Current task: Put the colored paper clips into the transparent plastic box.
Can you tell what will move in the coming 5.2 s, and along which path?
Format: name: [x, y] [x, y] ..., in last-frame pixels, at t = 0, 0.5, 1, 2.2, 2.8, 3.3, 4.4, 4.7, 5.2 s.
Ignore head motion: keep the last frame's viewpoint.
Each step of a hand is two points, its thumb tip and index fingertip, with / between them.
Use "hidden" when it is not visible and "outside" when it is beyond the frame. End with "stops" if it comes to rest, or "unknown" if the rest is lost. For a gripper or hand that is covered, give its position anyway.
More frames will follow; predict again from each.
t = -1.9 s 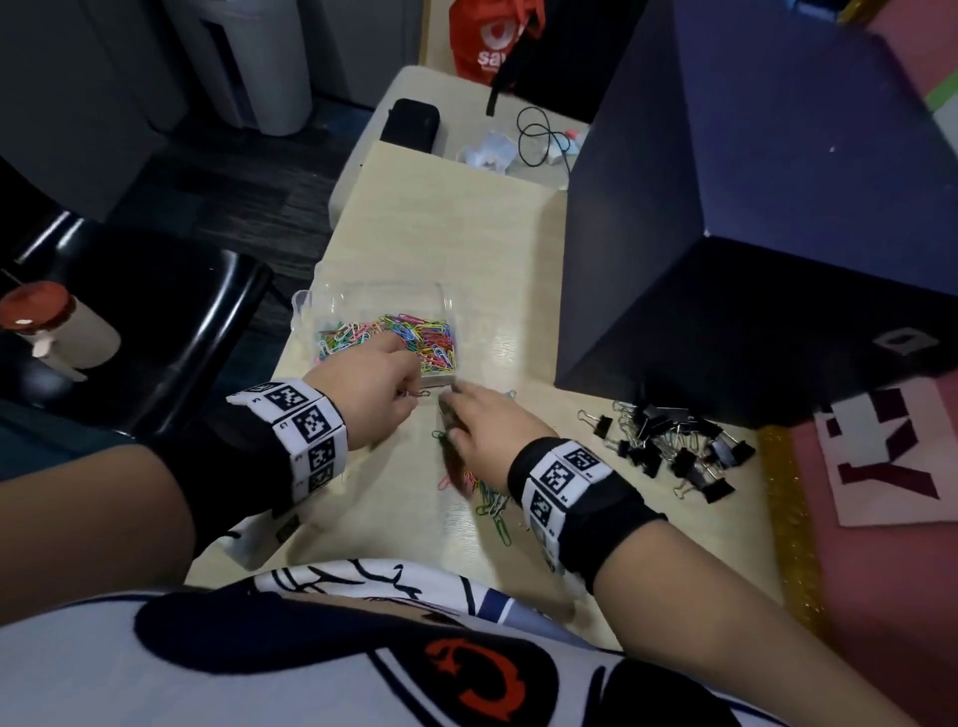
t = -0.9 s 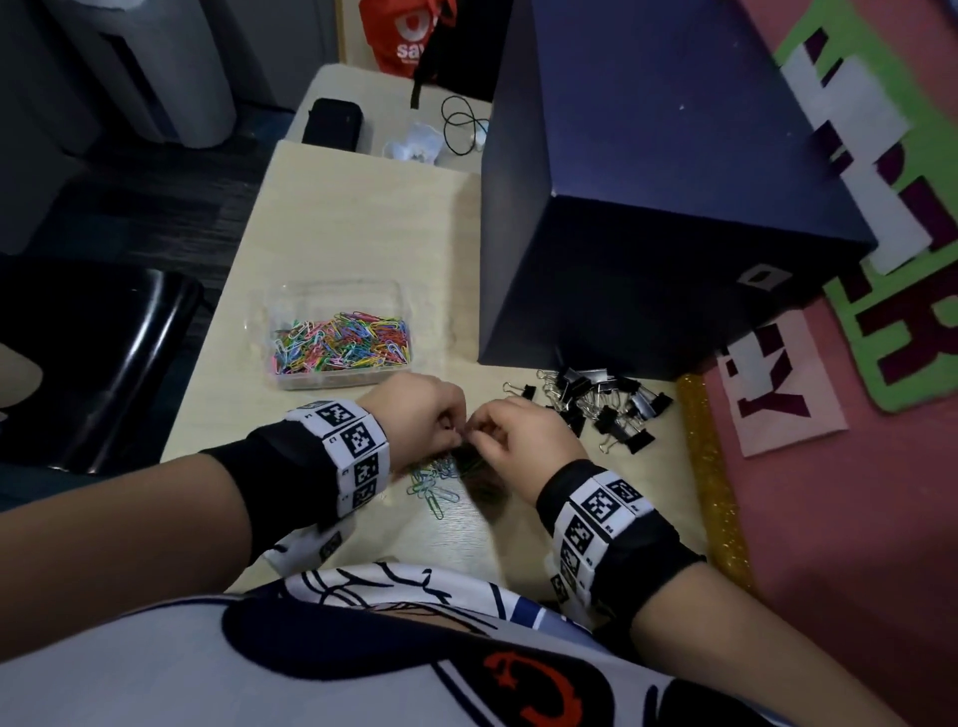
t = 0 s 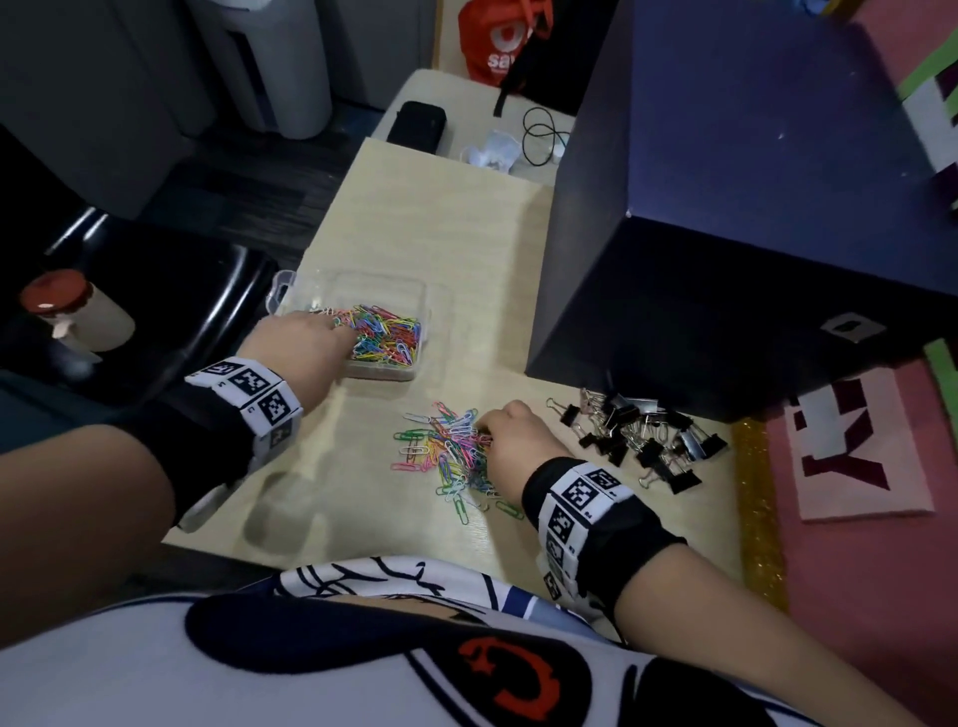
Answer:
transparent plastic box: [359, 322] [398, 319] [419, 319] stops
bunch of colored paper clips: [452, 450] [452, 450] [464, 457] [416, 324] hidden hidden hidden hidden hidden
bunch of colored paper clips: hidden hidden hidden [437, 445] [437, 445] [442, 462] [421, 323] hidden hidden
left hand: [326, 358]/[340, 349] [377, 357]/[391, 352] [417, 484]/[448, 410] [402, 322]/[409, 299] [384, 380]/[395, 371] [418, 465]/[434, 407] [403, 345]/[407, 330] [392, 362]/[406, 343] [405, 418]/[406, 409]
right hand: [503, 448]/[480, 424] [505, 446]/[494, 423] [510, 492]/[517, 444] [440, 323]/[445, 302] [498, 372]/[484, 359] [468, 452]/[473, 417] [444, 340]/[445, 321] [462, 405]/[483, 393] [440, 446]/[433, 427]

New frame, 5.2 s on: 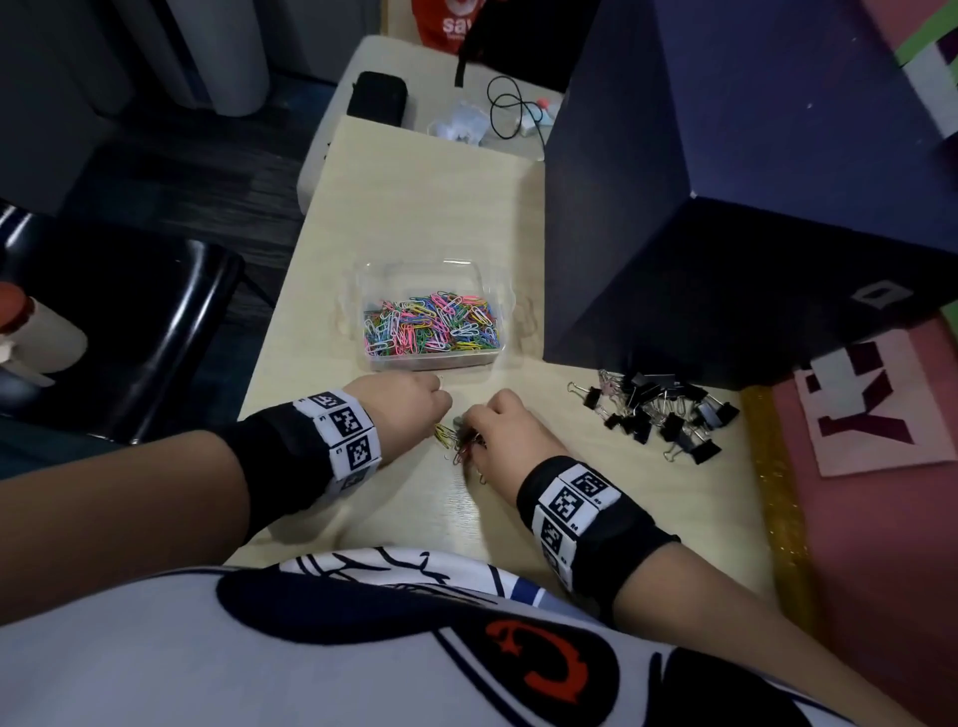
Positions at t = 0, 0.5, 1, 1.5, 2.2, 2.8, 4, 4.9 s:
small bunch of colored paper clips: [461, 439] [483, 372] hidden hidden hidden hidden hidden hidden
left hand: [432, 418]/[430, 408] [413, 382]/[405, 379] [421, 375]/[433, 355] [405, 411]/[408, 408] [388, 414]/[403, 399] [428, 387]/[438, 376] [433, 390]/[443, 379] [426, 427]/[423, 417]
right hand: [473, 444]/[460, 424] [478, 374]/[473, 368] [485, 416]/[516, 386] [477, 427]/[468, 414] [475, 336]/[471, 318] [486, 430]/[477, 404] [520, 395]/[523, 392] [473, 423]/[479, 417]

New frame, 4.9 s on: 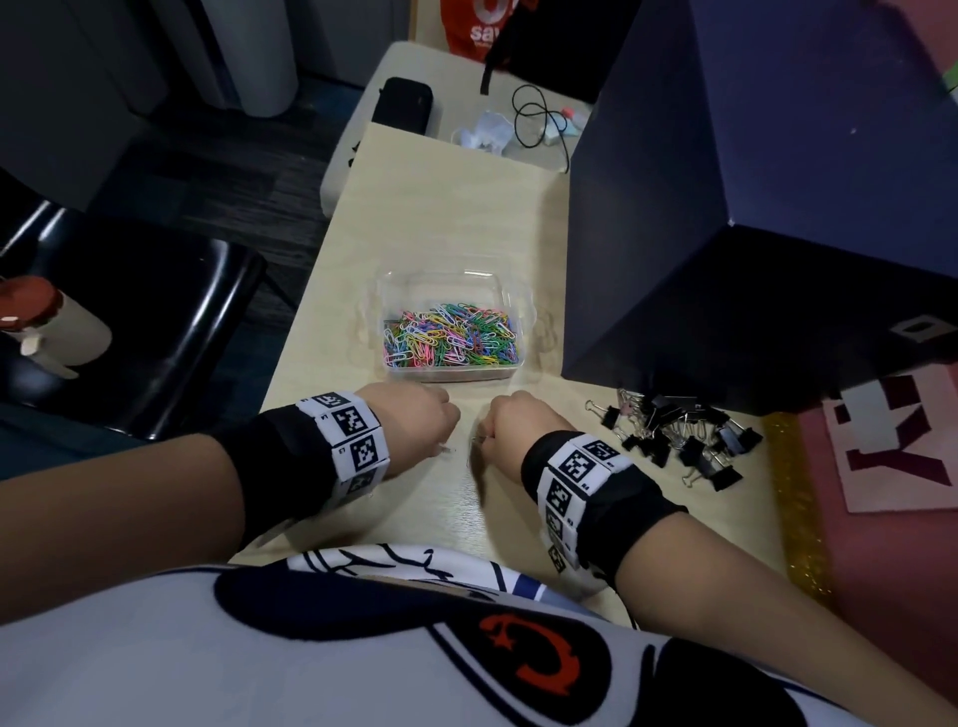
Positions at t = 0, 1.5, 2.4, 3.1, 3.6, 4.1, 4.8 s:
transparent plastic box: [451, 324] [459, 394] [455, 394] [467, 384] [475, 384] [470, 385] [479, 386]
left hand: [441, 440]/[437, 430] [439, 387]/[426, 392] [374, 402]/[392, 384] [469, 484]/[488, 443] [468, 471]/[465, 458] [463, 444]/[507, 435] [497, 390]/[491, 394]
right hand: [488, 437]/[494, 431] [503, 388]/[476, 357] [550, 397]/[527, 386] [592, 443]/[570, 428] [586, 438]/[568, 427] [568, 427]/[551, 420] [555, 416]/[544, 407]

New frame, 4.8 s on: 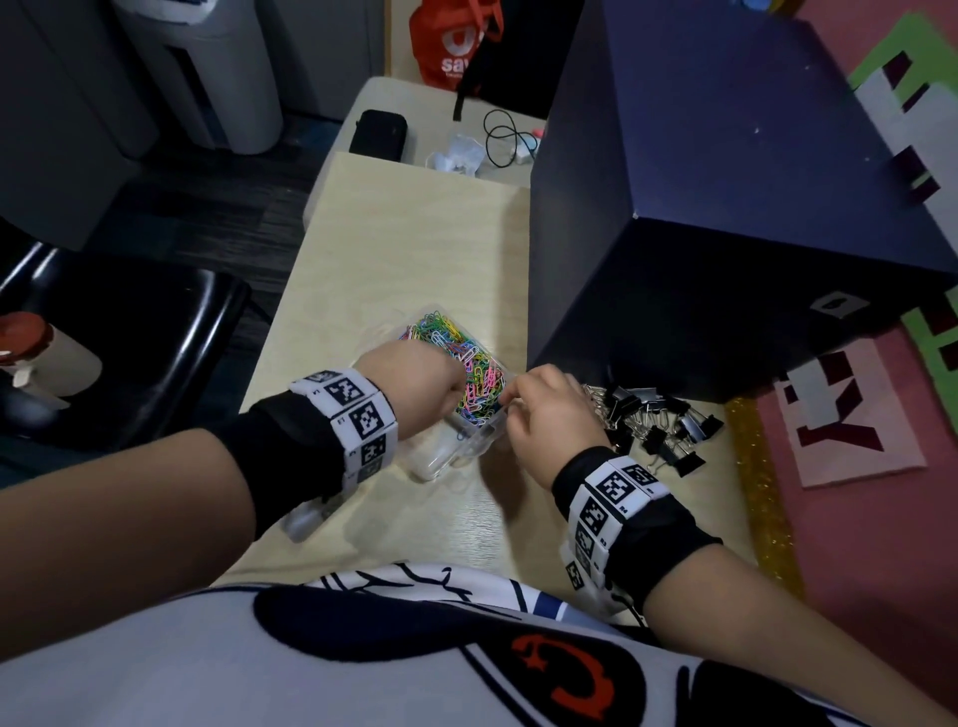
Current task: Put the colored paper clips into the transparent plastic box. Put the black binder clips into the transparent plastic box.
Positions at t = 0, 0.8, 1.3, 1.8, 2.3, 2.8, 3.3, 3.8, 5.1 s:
bunch of black binder clips: [659, 426] [659, 426] [659, 426] [659, 426] [659, 426] [659, 426] [659, 426] [659, 426] [639, 423]
left hand: [457, 389]/[453, 393] [423, 428]/[416, 428] [434, 432]/[431, 438] [416, 442]/[407, 437] [423, 427]/[418, 431] [429, 442]/[441, 446] [415, 443]/[400, 427] [409, 432]/[412, 434] [352, 346]/[382, 319]
right hand: [513, 410]/[504, 403] [499, 421]/[490, 411] [491, 420]/[489, 410] [490, 421]/[489, 412] [490, 421]/[490, 413] [489, 421]/[489, 414] [491, 419]/[489, 412] [488, 417]/[486, 410] [578, 405]/[603, 379]

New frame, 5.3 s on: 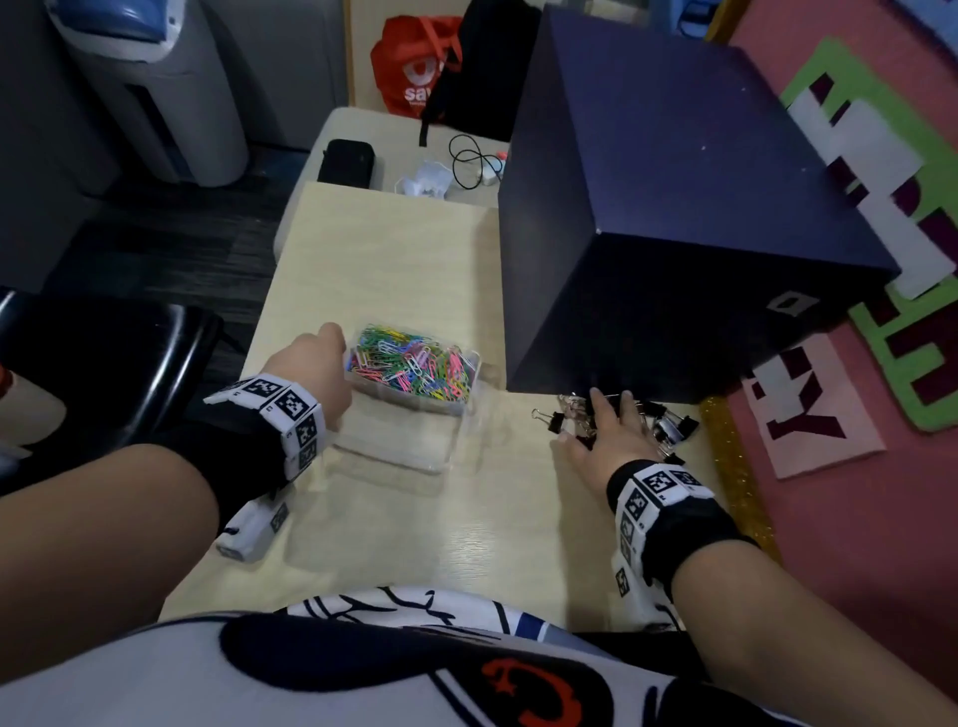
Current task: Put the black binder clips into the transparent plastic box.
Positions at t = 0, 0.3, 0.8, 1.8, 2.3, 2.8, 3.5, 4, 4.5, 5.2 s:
transparent plastic box: [404, 396] [406, 372] [409, 364] stops
pink binder clip: hidden hidden [483, 450] [483, 450] [483, 450] [483, 450] [483, 450] [483, 450] [456, 424] [425, 395]
black binder clip: hidden hidden hidden [525, 431] [459, 394] stops
bunch of black binder clips: [617, 426] [566, 433] [521, 449] stops
left hand: [328, 375]/[334, 350] [334, 374]/[328, 352] [489, 429]/[496, 414] [441, 457]/[455, 440] [392, 403]/[416, 388] [456, 474]/[472, 447] [465, 436]/[463, 433] [421, 423]/[437, 401] [426, 458]/[441, 449] [437, 396]/[431, 380]
right hand: [566, 432]/[594, 391] [521, 467]/[529, 415] [620, 425]/[651, 397] [537, 438]/[527, 419] [480, 400]/[485, 364] [525, 493]/[529, 427] [524, 437]/[514, 417] [503, 446]/[528, 404] [537, 469]/[522, 431] [490, 421]/[491, 390]

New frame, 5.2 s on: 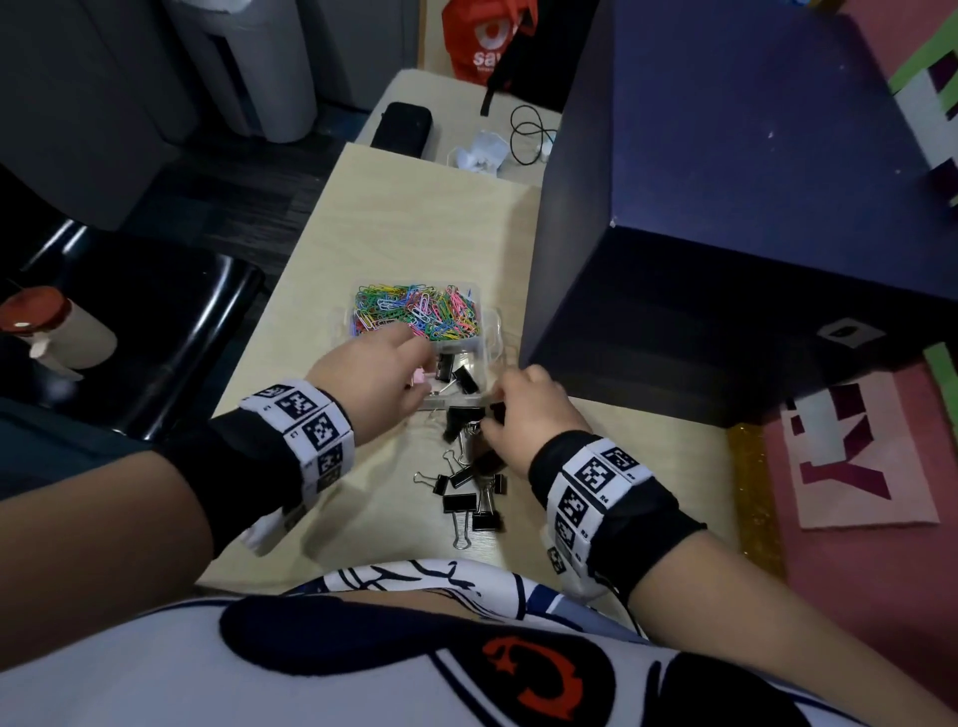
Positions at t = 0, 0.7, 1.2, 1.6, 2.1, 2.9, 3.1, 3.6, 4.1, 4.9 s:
black binder clip: hidden [481, 420] [481, 420] [481, 420] [481, 420] [481, 420] [482, 423] [452, 456] hidden hidden
left hand: [432, 381]/[429, 363] [439, 463]/[446, 453] [407, 453]/[418, 439] [423, 388]/[429, 378] [426, 482]/[444, 454] [451, 420]/[481, 396] [454, 445]/[496, 420] [433, 442]/[439, 426] [436, 412]/[428, 404] [427, 494]/[446, 463]
right hand: [485, 414]/[493, 382] [526, 443]/[512, 432] [475, 383]/[491, 348] [551, 443]/[533, 412] [512, 441]/[505, 430] [528, 454]/[514, 433] [523, 457]/[526, 437] [530, 453]/[520, 445] [505, 419]/[500, 420] [492, 459]/[485, 440]

